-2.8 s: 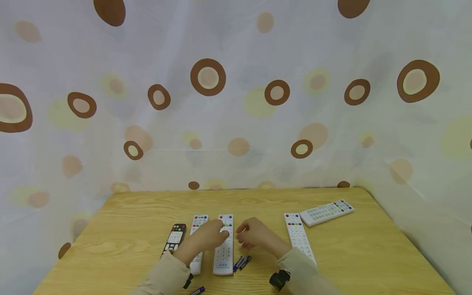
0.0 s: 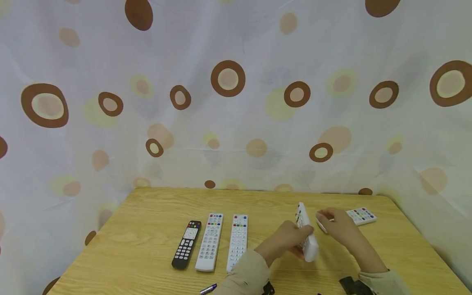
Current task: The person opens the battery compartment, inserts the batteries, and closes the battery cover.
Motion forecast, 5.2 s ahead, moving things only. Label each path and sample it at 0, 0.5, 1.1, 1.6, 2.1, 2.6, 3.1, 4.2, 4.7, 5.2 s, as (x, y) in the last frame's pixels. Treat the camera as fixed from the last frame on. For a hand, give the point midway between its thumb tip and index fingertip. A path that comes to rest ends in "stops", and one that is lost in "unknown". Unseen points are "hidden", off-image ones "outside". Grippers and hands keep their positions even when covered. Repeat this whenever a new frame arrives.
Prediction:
white remote with red and blue top buttons and a back label: (306, 232) (290, 217) (277, 208) (273, 209) (274, 210) (275, 210) (272, 209) (257, 206) (256, 206) (253, 207)
white battery cover: hidden hidden (281, 224) (277, 226) (279, 227) (284, 227) (285, 224) (299, 244) (305, 253) (307, 253)
left hand: (314, 232) (293, 212) (280, 207) (278, 210) (280, 213) (280, 214) (278, 210) (261, 207) (259, 207) (256, 207)
right hand: (319, 210) (304, 208) (287, 214) (280, 225) (283, 227) (284, 228) (284, 217) (299, 233) (305, 242) (306, 241)

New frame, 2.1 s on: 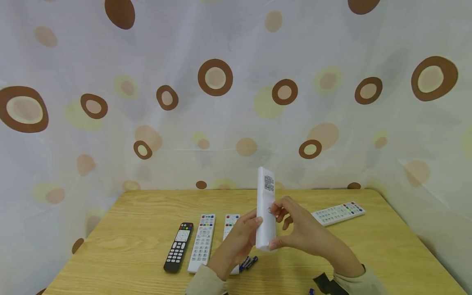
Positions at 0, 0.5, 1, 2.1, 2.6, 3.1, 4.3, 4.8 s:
white remote with red and blue top buttons and a back label: (265, 209) (266, 209) (263, 208) (249, 206) (247, 206) (244, 207) stops
white battery cover: (269, 226) (273, 226) (275, 223) (290, 241) (296, 249) (298, 249) stops
blue AAA battery: (251, 262) (251, 262) (251, 262) (251, 262) (251, 262) (251, 262) (255, 267) (307, 273)
left hand: (271, 211) (272, 212) (270, 208) (253, 206) (250, 206) stops
right hand: (274, 225) (276, 226) (276, 215) (291, 230) (297, 239) (298, 237) (248, 253) unknown

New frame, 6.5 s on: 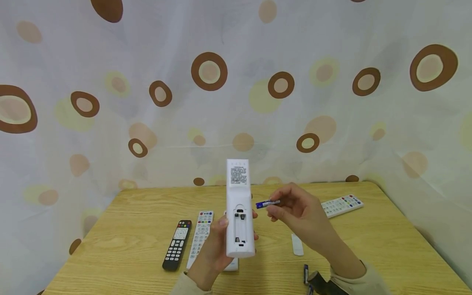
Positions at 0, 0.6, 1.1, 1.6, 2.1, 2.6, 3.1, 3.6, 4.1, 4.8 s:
white remote with red and blue top buttons and a back label: (240, 208) (241, 208) (241, 209) (241, 208) (244, 209) (244, 209) (244, 209) (243, 206) (238, 203) (223, 192)
blue AAA battery: (268, 203) (268, 205) (259, 217) (250, 221) (249, 224) (250, 223) (249, 218) (243, 224) (241, 220) (221, 202)
left hand: (246, 206) (247, 209) (247, 211) (245, 214) (248, 215) (250, 214) (250, 213) (247, 211) (244, 207) (227, 190)
right hand: (275, 202) (273, 206) (261, 217) (255, 222) (253, 228) (254, 225) (250, 212) (246, 214) (246, 218) (225, 260)

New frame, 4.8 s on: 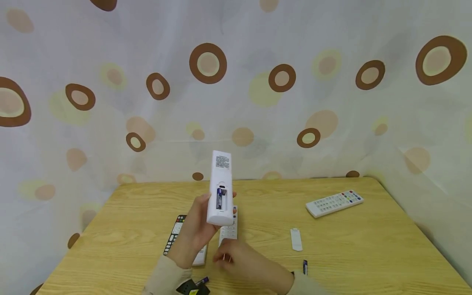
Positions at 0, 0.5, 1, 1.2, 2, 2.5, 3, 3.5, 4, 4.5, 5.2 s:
white remote with red and blue top buttons and a back label: (221, 188) (223, 185) (224, 187) (225, 188) (227, 193) (229, 194) (232, 196) (236, 197) (237, 197) (244, 201) (248, 204)
blue AAA battery: (219, 198) (221, 198) (222, 201) (222, 202) (224, 211) (226, 212) (230, 215) (236, 217) (237, 217) (247, 220) (249, 220)
blue AAA battery: (202, 282) (208, 284) (213, 287) (212, 281) (255, 206) (262, 200) (250, 213) (242, 220) (242, 217) (251, 220) (254, 220)
left hand: (226, 186) (228, 183) (231, 185) (230, 185) (234, 195) (235, 195) (237, 199) (242, 202) (243, 202) (250, 205) (252, 204)
right hand: (223, 256) (213, 277) (224, 280) (226, 274) (257, 199) (263, 194) (256, 211) (249, 220) (252, 218) (260, 217) (293, 224)

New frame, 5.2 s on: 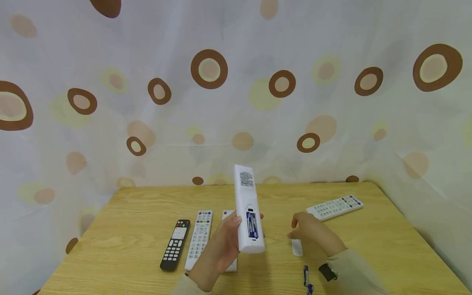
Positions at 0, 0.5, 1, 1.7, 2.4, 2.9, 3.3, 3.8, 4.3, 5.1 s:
white battery cover: (296, 247) (300, 248) (301, 232) (284, 202) (264, 224) (270, 230) (268, 223) (260, 226) stops
right hand: (293, 229) (296, 235) (299, 224) (285, 198) (265, 212) (269, 227) (266, 209) (267, 211) (266, 208) (262, 210)

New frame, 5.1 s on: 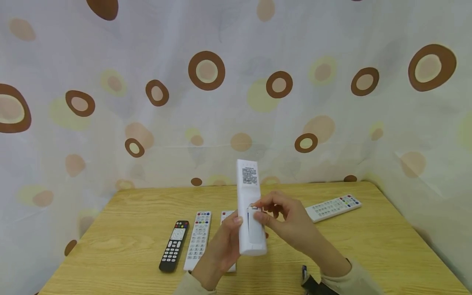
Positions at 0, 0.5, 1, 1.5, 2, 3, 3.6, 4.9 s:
white remote with red and blue top buttons and a back label: (251, 207) (252, 208) (254, 207) (253, 204) (254, 212) (256, 239) (256, 241) (254, 236)
left hand: (255, 210) (255, 212) (260, 208) (260, 203) (261, 208) (260, 236) (260, 238) (327, 220)
right hand: (260, 210) (264, 206) (266, 203) (263, 203) (262, 207) (268, 237) (270, 238) (318, 194)

